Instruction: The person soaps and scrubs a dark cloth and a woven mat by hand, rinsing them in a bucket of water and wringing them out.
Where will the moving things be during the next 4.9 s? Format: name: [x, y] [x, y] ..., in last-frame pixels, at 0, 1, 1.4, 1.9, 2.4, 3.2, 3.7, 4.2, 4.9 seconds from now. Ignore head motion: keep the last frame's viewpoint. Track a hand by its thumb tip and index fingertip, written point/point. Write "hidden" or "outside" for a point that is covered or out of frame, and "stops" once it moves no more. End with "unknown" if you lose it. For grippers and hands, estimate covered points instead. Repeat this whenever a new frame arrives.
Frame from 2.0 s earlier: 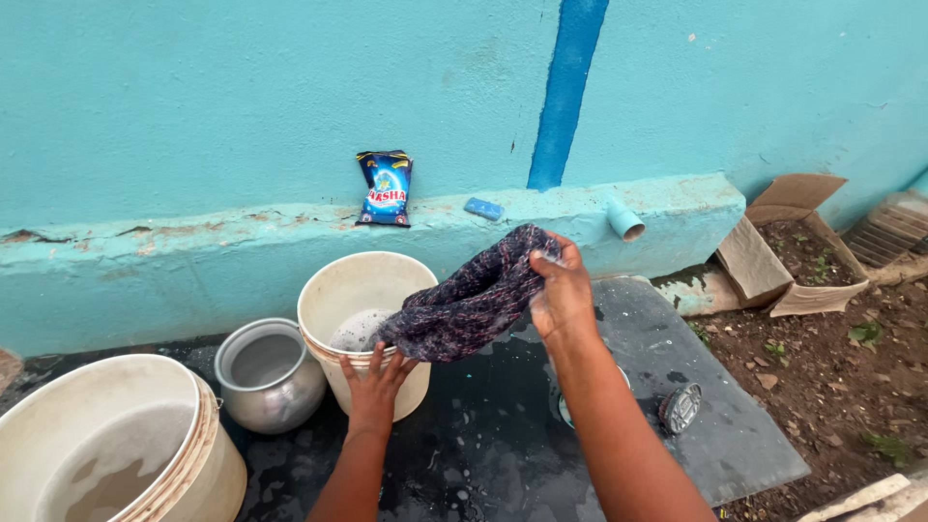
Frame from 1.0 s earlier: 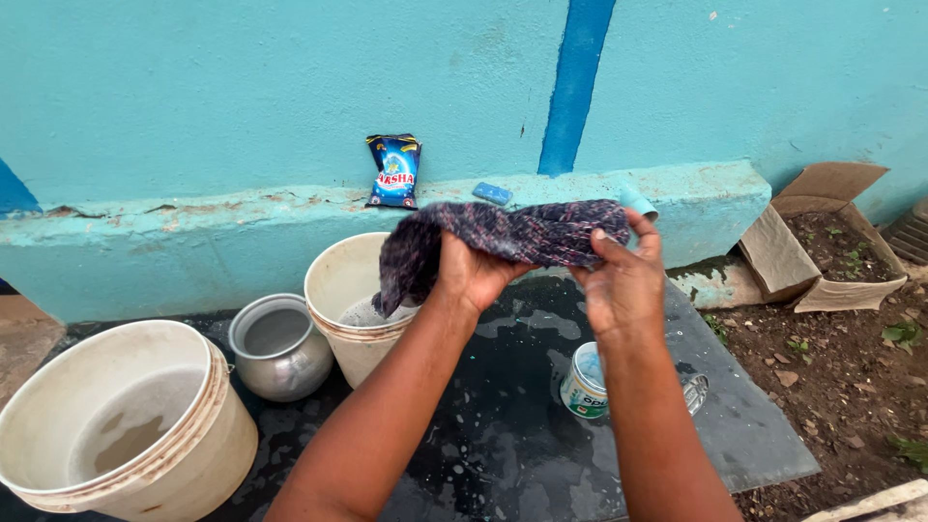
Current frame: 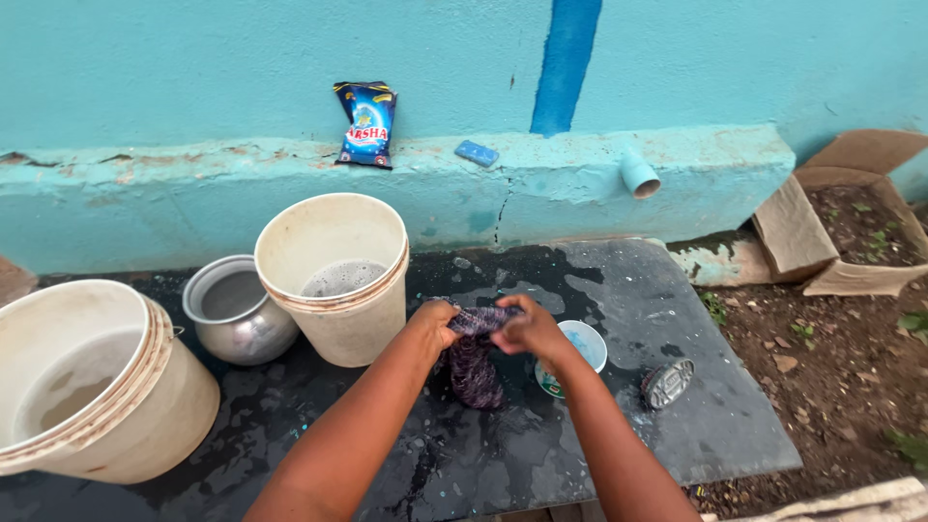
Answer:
dark purple oval woven mat: [474, 348] [497, 224] [463, 344] [473, 349] stops
left hand: [461, 305]/[466, 299] [439, 205]/[439, 197] [405, 387]/[405, 372] [447, 405]/[445, 384] [458, 380]/[451, 356] [466, 354]/[460, 331] [466, 354]/[459, 329] [465, 366]/[458, 340] [465, 365]/[457, 339]
right hand: [503, 333]/[502, 305] [582, 219]/[587, 216] [487, 438]/[488, 442] [490, 435]/[485, 397] [485, 423]/[485, 391] [481, 355]/[490, 334] [481, 354]/[489, 332] [481, 367]/[491, 346] [481, 366]/[491, 345]

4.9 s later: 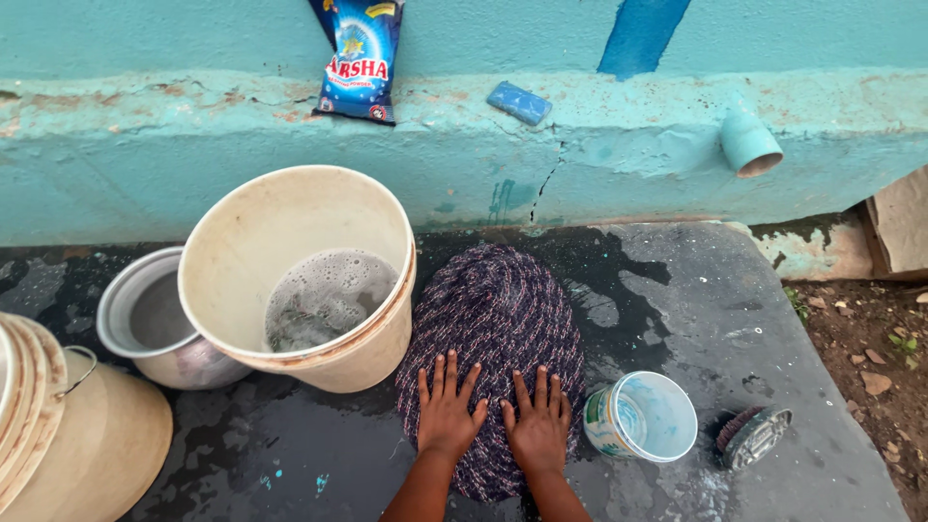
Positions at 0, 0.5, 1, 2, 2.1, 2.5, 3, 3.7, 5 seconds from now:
blue soap bar: [518, 103] [518, 103] [518, 103] [518, 103] [518, 103] [517, 98] [505, 107] [532, 341] [514, 424]
left hand: [485, 399]/[475, 362] [485, 399]/[476, 359] [481, 394]/[474, 355] [476, 375]/[463, 342] [476, 371]/[465, 341] [481, 362]/[468, 329] [473, 358]/[467, 330] [477, 368]/[463, 337] [451, 447]/[449, 412]
right hand: [506, 401]/[519, 372] [505, 400]/[518, 371] [500, 400]/[514, 367] [519, 325]/[526, 316] [524, 277]/[525, 278] [532, 119]/[533, 108] [509, 136]/[506, 92] [524, 345]/[532, 326] [503, 434]/[505, 409]

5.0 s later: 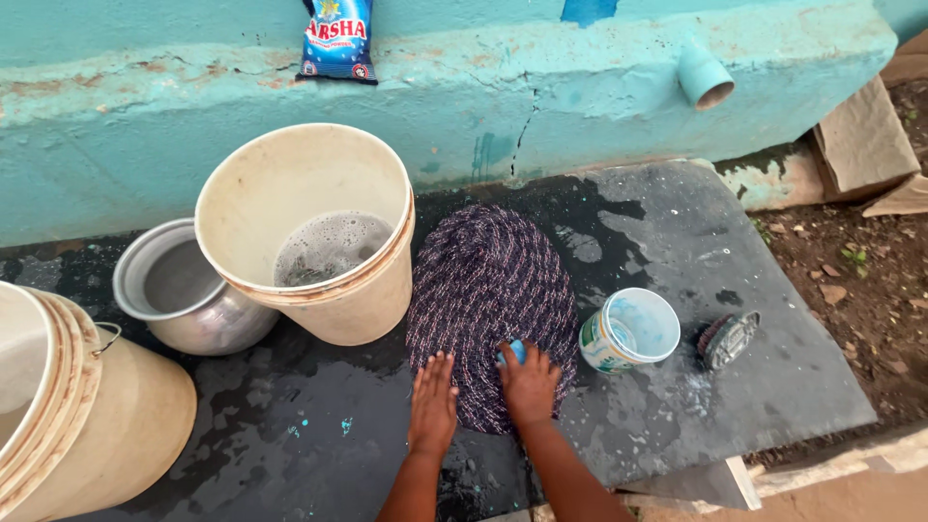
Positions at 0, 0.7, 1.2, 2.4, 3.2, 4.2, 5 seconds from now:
blue soap bar: [512, 352] [475, 372] [491, 344] [472, 286] [448, 302] [525, 353] [521, 365]
left hand: [455, 383]/[450, 352] [456, 376]/[443, 346] [447, 373]/[437, 344] [445, 373]/[429, 341] [443, 374]/[427, 342] [450, 377]/[439, 346] [502, 424]/[502, 414]
right hand: [502, 366]/[502, 344] [473, 383]/[468, 364] [477, 358]/[482, 351] [456, 294]/[467, 298] [439, 323]/[436, 306] [508, 365]/[513, 343] [506, 375]/[511, 354]

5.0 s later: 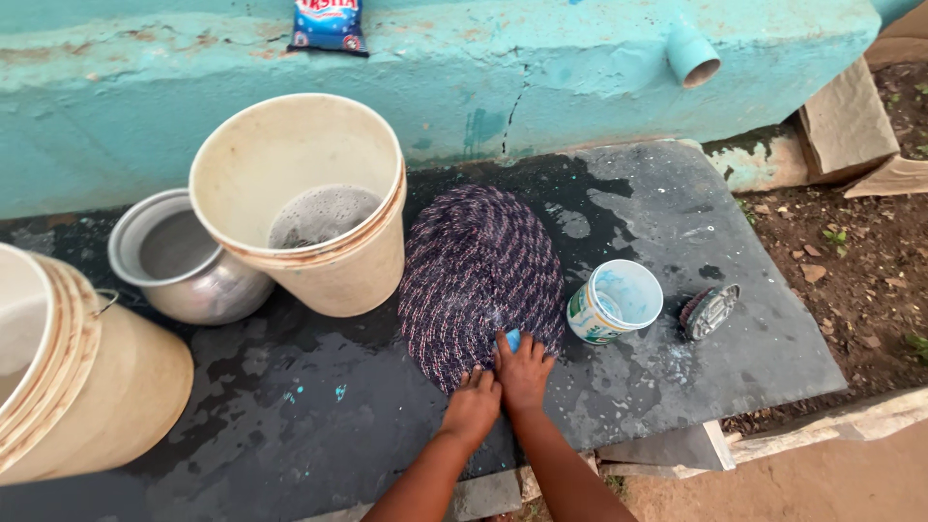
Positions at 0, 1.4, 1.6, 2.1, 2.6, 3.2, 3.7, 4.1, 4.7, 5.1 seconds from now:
dark purple oval woven mat: [480, 287] [470, 325] stops
blue soap bar: [510, 341] [492, 327] [491, 324] [480, 306] [464, 297] [478, 264] [453, 255] [460, 235] [450, 242] [483, 252]
left hand: [494, 399]/[493, 390] [468, 366]/[455, 336] [466, 369]/[454, 337] [467, 373]/[456, 341] [467, 368]/[453, 337] [470, 352]/[450, 320] stops
right hand: [497, 352]/[502, 332] [488, 346]/[479, 326] [482, 340]/[475, 322] [474, 319]/[467, 301] [453, 316]/[449, 298] [467, 275]/[468, 258] [450, 264]/[441, 249] [446, 249]/[449, 230] [447, 257]/[441, 236] [478, 251]/[481, 232]

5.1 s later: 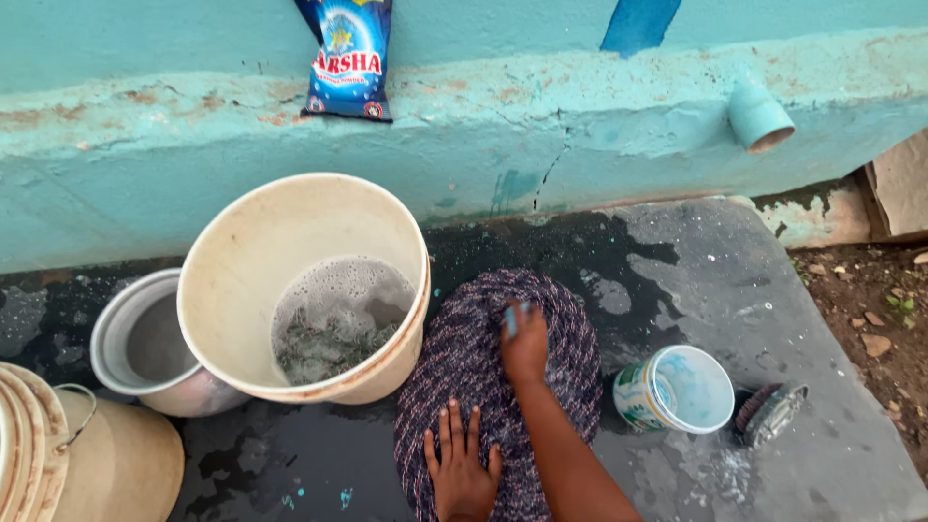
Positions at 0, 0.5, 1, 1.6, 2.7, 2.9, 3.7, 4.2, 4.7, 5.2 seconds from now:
dark purple oval woven mat: [499, 396] [499, 396] [492, 405] [489, 431] [490, 405] [490, 405] [490, 405] [490, 405] [482, 423] outside
blue soap bar: [513, 319] [566, 377] [569, 377] [566, 405] [539, 319] [526, 325] [443, 322] [561, 319] [514, 362] [522, 460]
left hand: [494, 444]/[473, 405] [490, 436]/[470, 404] [497, 385]/[494, 369] [498, 441]/[488, 427] [504, 406]/[486, 368] [503, 403]/[484, 361] [511, 399]/[482, 360] [503, 410]/[486, 372] [492, 405]/[478, 367] [444, 410]/[469, 386]
right hand: [508, 318]/[511, 296] [557, 388]/[554, 366] [559, 390]/[554, 366] [556, 418]/[550, 394] [526, 337]/[524, 321] [517, 337]/[517, 318] [457, 330]/[451, 317] [541, 327]/[552, 309] [526, 372]/[521, 349] [531, 477]/[513, 446]

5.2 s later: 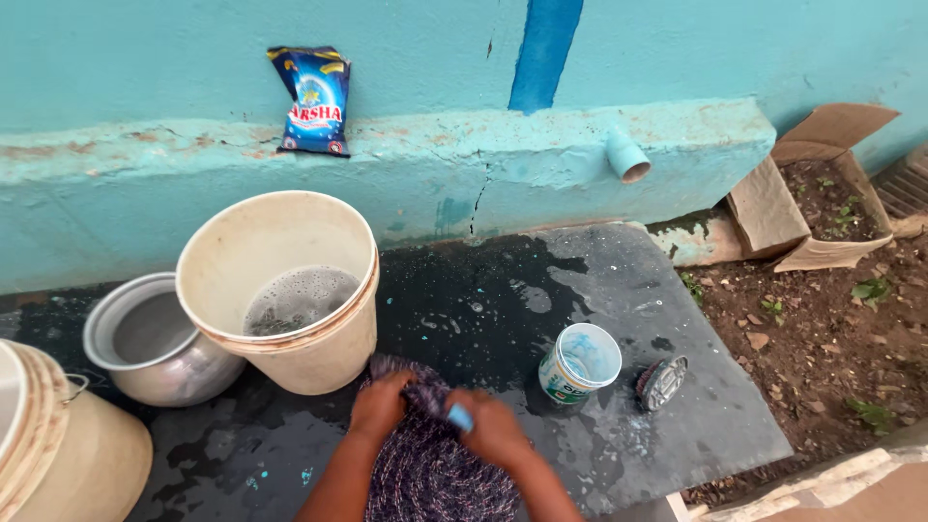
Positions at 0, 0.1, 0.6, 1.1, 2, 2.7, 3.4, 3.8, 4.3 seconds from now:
dark purple oval woven mat: [432, 452] [440, 449] [492, 311] [450, 372] [442, 386] [440, 376] [440, 381] [443, 381] [452, 374]
blue soap bar: [460, 418] [484, 383] [562, 305] [491, 485] hidden [476, 456] [499, 436] hidden hidden
left hand: [396, 390]/[417, 367] [398, 359]/[411, 353] [413, 243]/[434, 228] [400, 452]/[401, 452] [371, 461]/[353, 460] [466, 436]/[454, 395] [420, 423]/[406, 397] [442, 412]/[433, 378] [433, 406]/[421, 378]
right hand: [467, 432]/[452, 406] [489, 396]/[476, 373] [558, 306]/[556, 277] [501, 489]/[481, 467] [506, 495]/[490, 469] [482, 478]/[468, 461] [500, 449]/[495, 422] [518, 429]/[491, 394] [528, 419]/[508, 380]

